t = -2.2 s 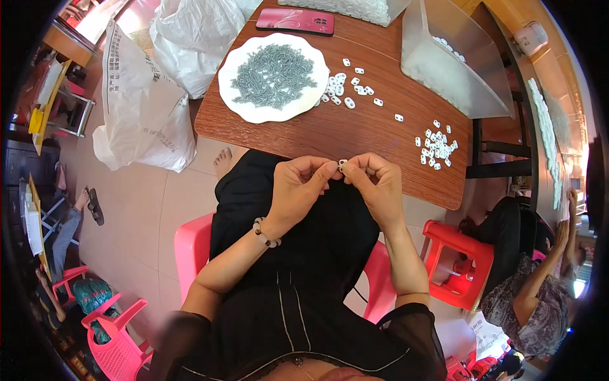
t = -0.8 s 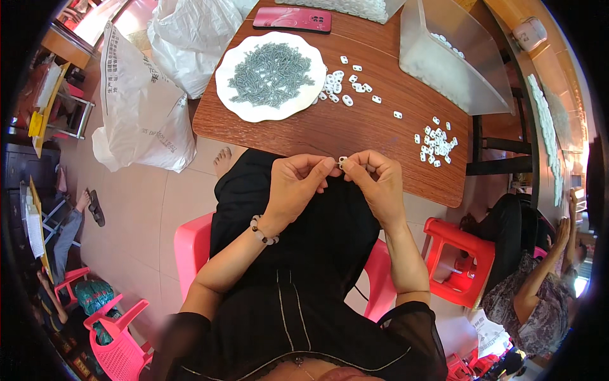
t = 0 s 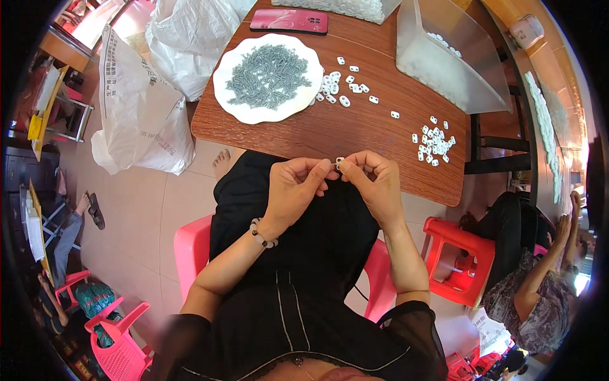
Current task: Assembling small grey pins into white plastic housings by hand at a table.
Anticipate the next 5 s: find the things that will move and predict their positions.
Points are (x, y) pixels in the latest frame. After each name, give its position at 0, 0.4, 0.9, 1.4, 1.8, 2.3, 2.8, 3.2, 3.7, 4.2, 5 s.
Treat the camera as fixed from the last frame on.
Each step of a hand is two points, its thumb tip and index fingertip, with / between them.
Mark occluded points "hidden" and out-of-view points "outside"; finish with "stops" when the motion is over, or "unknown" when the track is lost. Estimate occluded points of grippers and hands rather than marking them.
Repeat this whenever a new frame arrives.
small white plastic insert: (340, 163) (355, 157) (370, 154) (387, 151) (386, 149) (375, 153) (370, 153) (365, 155) (367, 166) (370, 177) (370, 177)
small grey metal pin: (334, 164) (346, 158) (362, 153) (379, 148) (377, 147) (367, 151) (363, 152) hidden hidden hidden hidden
white oval plastic housing: hidden hidden hidden hidden (354, 137) (355, 148) (354, 149) (358, 154) (359, 165) (362, 175) (365, 174)
left hand: (327, 163)/(333, 166) (320, 144)/(323, 145) (362, 106)/(367, 93) (346, 107)/(345, 100) (353, 129)/(359, 136) (352, 145)/(359, 146) (351, 147)/(359, 147) (356, 152)/(361, 151) (358, 160)/(360, 167) (361, 167)/(360, 182) (365, 170)/(358, 191)
right hand: (345, 163)/(343, 167) (359, 158)/(357, 161) unknown

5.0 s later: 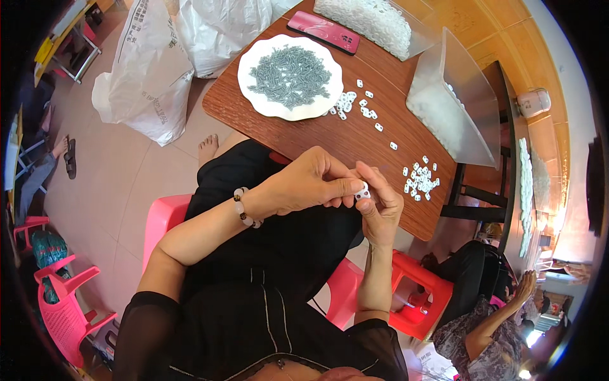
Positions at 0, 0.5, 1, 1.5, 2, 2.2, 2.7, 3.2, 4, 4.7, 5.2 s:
small white plastic insert: (365, 194) (361, 197) (357, 197) (355, 196) (352, 200) (351, 202) (352, 202) (353, 195) (356, 185) stops
white oval plastic housing: (362, 190) (357, 194) (354, 193) (353, 194) (351, 196) (351, 198) (350, 198) (353, 197) (353, 183) stops
left hand: (364, 186)/(351, 204) (359, 190)/(345, 207) (356, 189)/(344, 207) (352, 189)/(347, 206) (350, 191)/(348, 207) (350, 196)/(346, 212) (349, 194)/(347, 209) (350, 199)/(351, 209) (350, 177)/(354, 192) (347, 179)/(348, 195) (345, 176)/(349, 192)
right hand: (359, 203)/(359, 170) (352, 205)/(349, 175) (347, 205)/(346, 178) (346, 203)/(345, 175) (341, 208)/(342, 180) (341, 210)/(342, 184) (344, 209)/(336, 180) (347, 207)/(337, 185) (366, 190)/(342, 162) (351, 192)/(339, 168) (361, 191)/(340, 164)

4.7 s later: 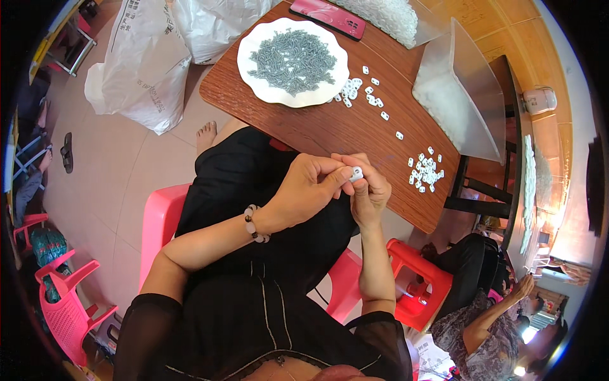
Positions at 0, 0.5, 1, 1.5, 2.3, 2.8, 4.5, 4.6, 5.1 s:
small white plastic insert: (358, 176) (359, 175) (357, 175) (385, 115) hidden hidden hidden hidden hidden
white oval plastic housing: (355, 173) (356, 173) (354, 172) (385, 113) hidden hidden hidden hidden hidden
left hand: (353, 170)/(353, 187) (351, 166)/(354, 183) (349, 169)/(350, 183) (383, 115)/(383, 125) (460, 81)/(460, 83) (413, 83)/(407, 82) (345, 142)/(343, 139) stops
right hand: (357, 184)/(344, 158) (368, 183)/(345, 153) (366, 179)/(345, 154) (382, 169)/(368, 148) (355, 156)/(345, 150) (354, 154)/(343, 149) (356, 143)/(354, 133) (354, 144)/(353, 134) (350, 148)/(351, 138)

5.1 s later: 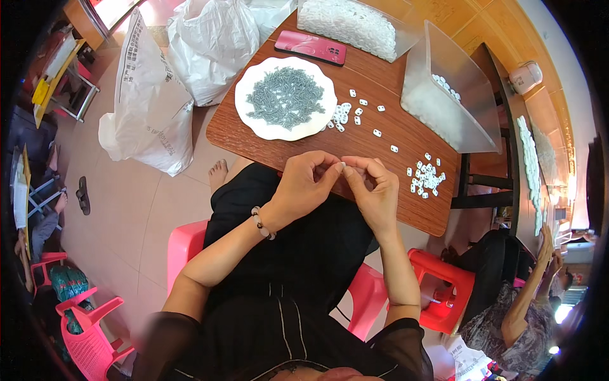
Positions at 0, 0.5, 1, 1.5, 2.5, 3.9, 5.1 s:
left hand: (340, 168)/(340, 166) (345, 166)/(343, 165) (248, 113)/(247, 108) (259, 106)/(256, 104) (295, 96)/(301, 100) (334, 169)/(331, 167) (333, 170)/(331, 170)
right hand: (347, 170)/(347, 160) (352, 169)/(351, 161) (353, 171)/(350, 166) (349, 173)/(347, 168) (344, 151)/(342, 149) (343, 175)/(339, 167) (343, 175)/(341, 177)

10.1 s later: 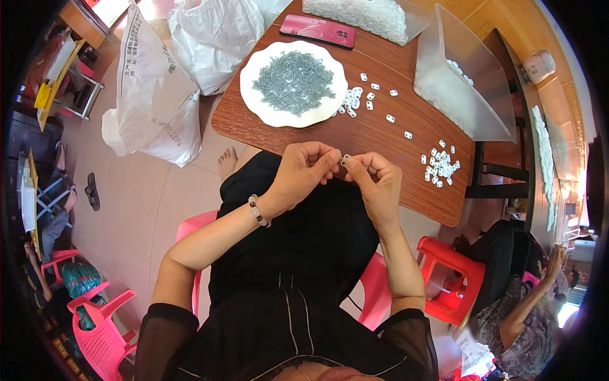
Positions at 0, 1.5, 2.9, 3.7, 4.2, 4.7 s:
small white plastic insert: (346, 160) (350, 160) (407, 177) (400, 168) (385, 174) (378, 178)
small grey metal pin: (343, 157) (344, 155) (403, 171) (396, 162) (380, 169) (374, 173)
white oval plastic housing: hidden hidden hidden (375, 138) (367, 161) (365, 167)
left hand: (339, 154)/(340, 163) (334, 149)/(341, 160) (356, 91)/(350, 85) (376, 138)/(378, 135) (360, 158)/(366, 156) (357, 165)/(364, 162)
right hand: (351, 161)/(348, 165) (354, 160)/(351, 165) (412, 177)/(408, 180) (405, 168)/(400, 172) (390, 174)/(386, 177) (383, 179)/(379, 183)

